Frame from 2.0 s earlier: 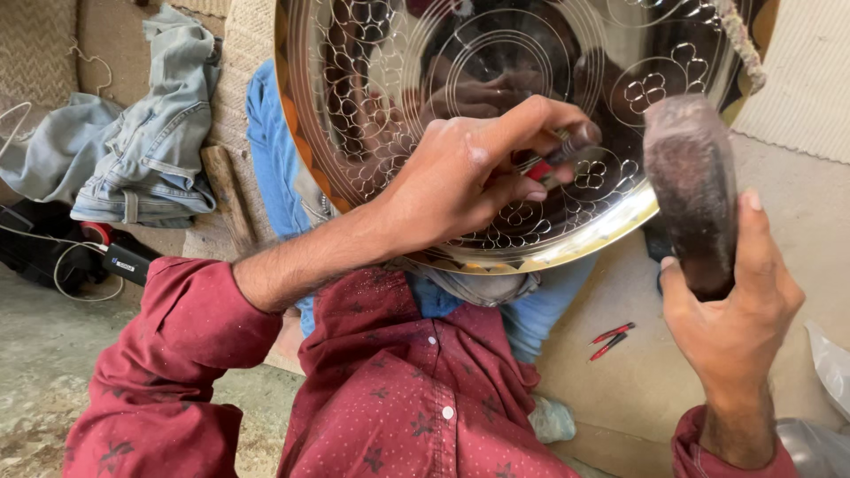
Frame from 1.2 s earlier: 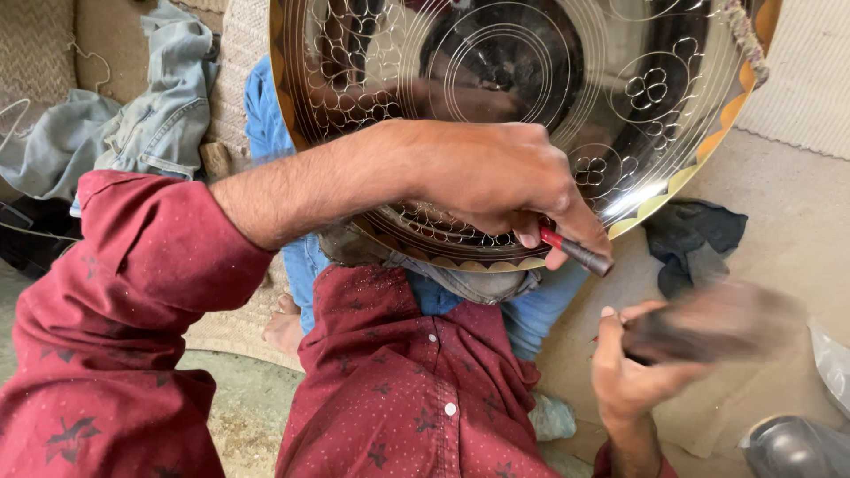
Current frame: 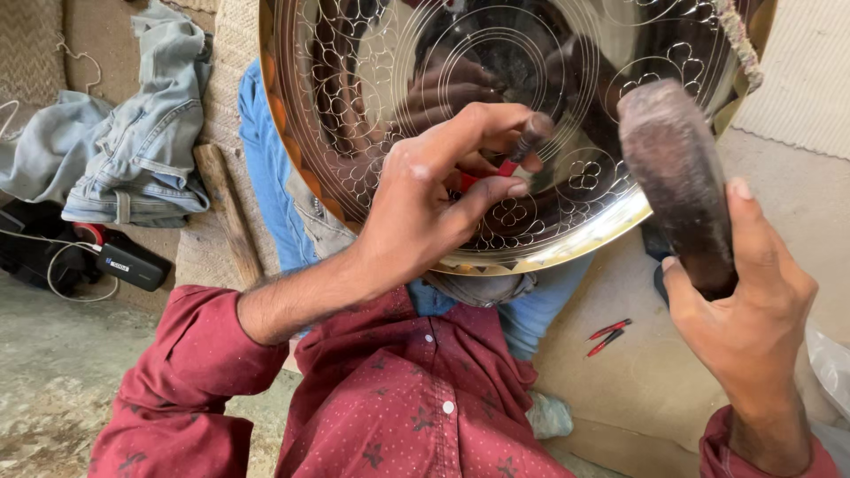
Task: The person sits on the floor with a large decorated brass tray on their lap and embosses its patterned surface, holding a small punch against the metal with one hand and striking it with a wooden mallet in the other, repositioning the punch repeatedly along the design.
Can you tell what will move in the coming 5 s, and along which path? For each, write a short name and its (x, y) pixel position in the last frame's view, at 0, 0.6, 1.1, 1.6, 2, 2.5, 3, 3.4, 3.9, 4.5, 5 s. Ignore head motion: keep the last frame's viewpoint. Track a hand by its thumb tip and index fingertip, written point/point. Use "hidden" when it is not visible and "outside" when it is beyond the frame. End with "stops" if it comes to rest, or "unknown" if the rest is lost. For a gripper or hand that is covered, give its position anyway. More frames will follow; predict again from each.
metal punch with red band: (521, 149) (540, 165) (495, 157) (501, 168) (508, 170) (532, 189) (564, 247) (545, 206) (495, 180) (528, 183) (555, 220)
dark wooden mallet: (680, 186) (804, 199) (667, 152) (813, 136) (675, 132) (647, 184) (726, 290) (728, 213) (616, 162) (803, 150) (689, 230)
left hand: (511, 178)/(532, 117) (511, 190)/(552, 135) (503, 190)/(498, 124) (500, 199)/(499, 139) (501, 201)/(509, 137) (519, 214)/(548, 145) (532, 259)/(609, 232) (511, 225)/(569, 181) (489, 213)/(498, 146) (517, 219)/(541, 150) (526, 243)/(587, 190)
right hand: (668, 257)/(741, 184) (705, 260)/(739, 229) (714, 227)/(739, 125) (727, 226)/(757, 187) (713, 228)/(715, 115) (688, 262)/(749, 144) (626, 306)/(692, 279) (651, 283)/(716, 209) (714, 225)/(714, 116) (727, 240)/(759, 225) (649, 298)/(721, 223)

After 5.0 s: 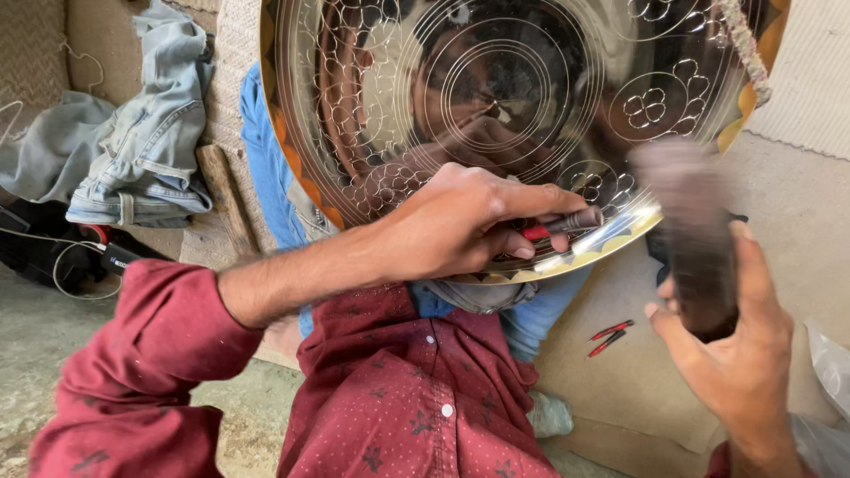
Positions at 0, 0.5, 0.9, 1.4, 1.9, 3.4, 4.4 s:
metal punch with red band: (558, 227) (552, 299) (552, 294) (545, 220) (540, 232) (529, 204) (545, 116)
dark wooden mallet: (693, 236) (619, 329) (624, 321) (660, 284) (639, 252) (811, 227) (671, 270)
left hand: (529, 249)/(591, 198) (501, 291)/(574, 318) (505, 295)/(590, 307) (515, 248)/(567, 193) (501, 251)/(562, 207) (508, 234)/(547, 173) (540, 161)/(551, 75)
right hand: (652, 303)/(726, 230) (603, 326)/(653, 336) (614, 323)/(676, 326) (621, 314)/(700, 284) (657, 309)/(720, 247) (711, 278)/(746, 251) (569, 273)/(635, 248)

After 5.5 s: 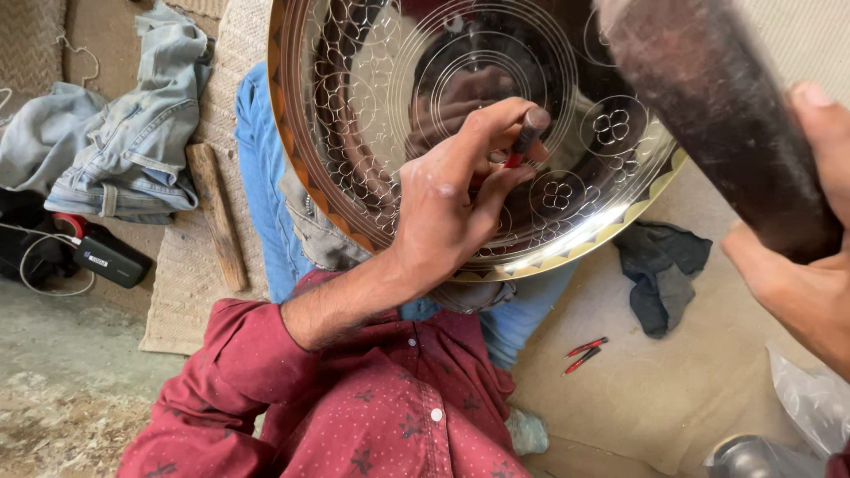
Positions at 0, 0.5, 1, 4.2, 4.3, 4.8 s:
round engraved brass tray: (478, 104) (478, 104) (482, 96) (491, 87) stops
metal punch with red band: (523, 141) (519, 146) outside outside outside (528, 127)
dark wooden mallet: (717, 119) (749, 144) (570, 285) (570, 285) (570, 285) (571, 272)
braided rope: hidden hidden hidden outside outside (626, 23)
left hand: (519, 165)/(522, 108) (516, 158)/(516, 98) outside outside outside (526, 162)/(545, 94)
right hand: (740, 232)/(773, 124) (677, 220)/(770, 169) (591, 153)/(605, 138) (690, 106)/(723, 70) (687, 158)/(738, 122) (583, 271)/(581, 288)

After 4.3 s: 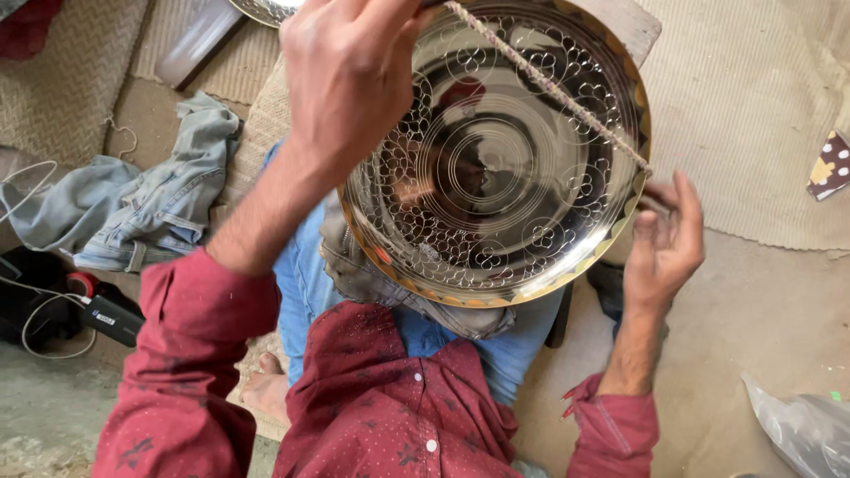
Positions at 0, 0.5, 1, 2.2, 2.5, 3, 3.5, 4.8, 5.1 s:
metal punch with red band: (444, 33) (516, 183) (522, 199) (545, 212) (560, 236) (553, 281) (549, 217) (495, 206) (543, 221)
dark wooden mallet: (559, 319) (559, 312) (602, 283) (643, 216) (672, 250) (645, 330) (665, 256) (594, 187) (660, 215)
braided rope: (547, 86) (606, 132) stops
left hand: (408, 4)/outside (516, 210)/(528, 158) (514, 218)/(530, 168) (532, 229)/(565, 185) (534, 252)/(583, 213) (515, 282)/(582, 286) (536, 237)/(566, 196) (499, 220)/(492, 179) (519, 241)/(552, 196)
right hand: (642, 205)/(676, 177) (569, 312)/(569, 329) (609, 282)/(619, 264) (674, 289)/(708, 208) (644, 323)/(688, 260) (594, 334)/(658, 330) (633, 311)/(717, 276) (710, 248)/(675, 157) (679, 296)/(696, 219)

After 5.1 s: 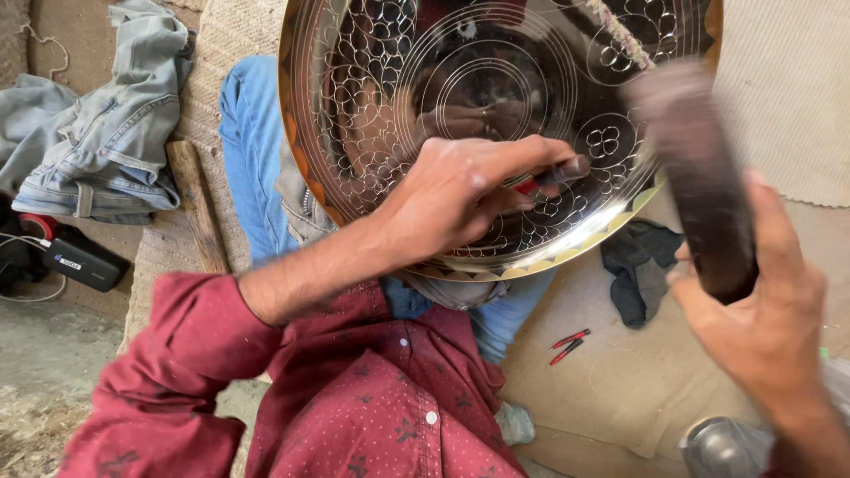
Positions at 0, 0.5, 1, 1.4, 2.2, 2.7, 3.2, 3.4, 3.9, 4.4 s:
metal punch with red band: (550, 177) (559, 229) (556, 184) (552, 192) (484, 162) (502, 175) (534, 188) (546, 206) (542, 256) (526, 189)
dark wooden mallet: (697, 179) (648, 269) (649, 273) (751, 289) (672, 122) (633, 172) (714, 195) (713, 227) (613, 306) (652, 251)
left hand: (520, 199)/(564, 148) (511, 234)/(594, 222) (531, 200)/(586, 164) (523, 211)/(579, 172) (481, 184)/(485, 137) (489, 188)/(512, 135) (505, 206)/(555, 167) (517, 224)/(572, 183) (505, 267)/(582, 260) (499, 204)/(540, 164)
right hand: (694, 265)/(735, 181) (599, 308)/(687, 283) (589, 297)/(668, 279) (656, 295)/(809, 282) (685, 221)/(705, 103) (709, 253)/(710, 147) (654, 285)/(755, 193) (627, 296)/(721, 213) (584, 326)/(652, 316) (610, 291)/(692, 259)

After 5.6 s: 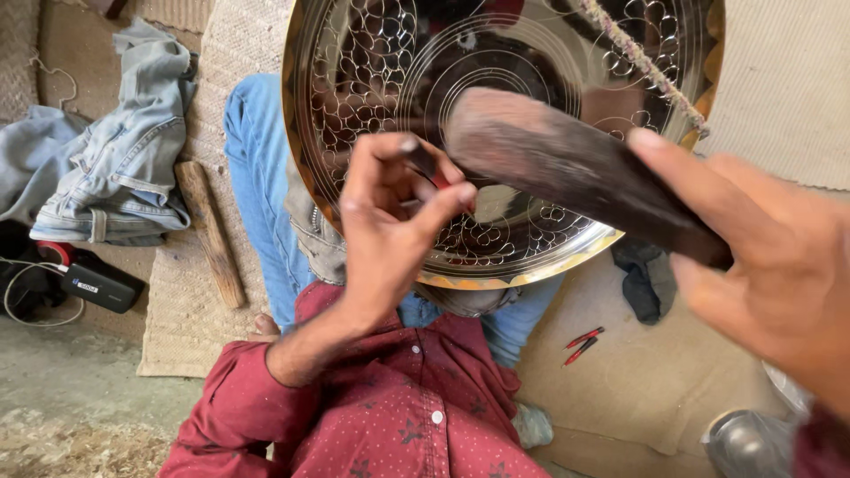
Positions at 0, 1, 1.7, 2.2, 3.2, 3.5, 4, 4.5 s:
metal punch with red band: (430, 170) (529, 274) (551, 218) (493, 177) (536, 273) (550, 255) (544, 275) (544, 260)
dark wooden mallet: (584, 173) (657, 416) (610, 315) (776, 228) (607, 305) (598, 306) (668, 369) (681, 343)
left hand: (466, 183)/(424, 144) (489, 276)/(560, 283) (527, 221)/(585, 202) (489, 205)/(494, 143) (497, 270)/(575, 273) (523, 275)/(588, 268) (504, 282)/(579, 281) (503, 264)/(586, 252)
right hand: (683, 242)/(662, 145) (564, 351)/(617, 360) (547, 327)/(604, 322) (665, 270)/(788, 219) (570, 334)/(629, 323) (556, 336)/(625, 310) (585, 339)/(669, 337) (596, 326)/(675, 329)

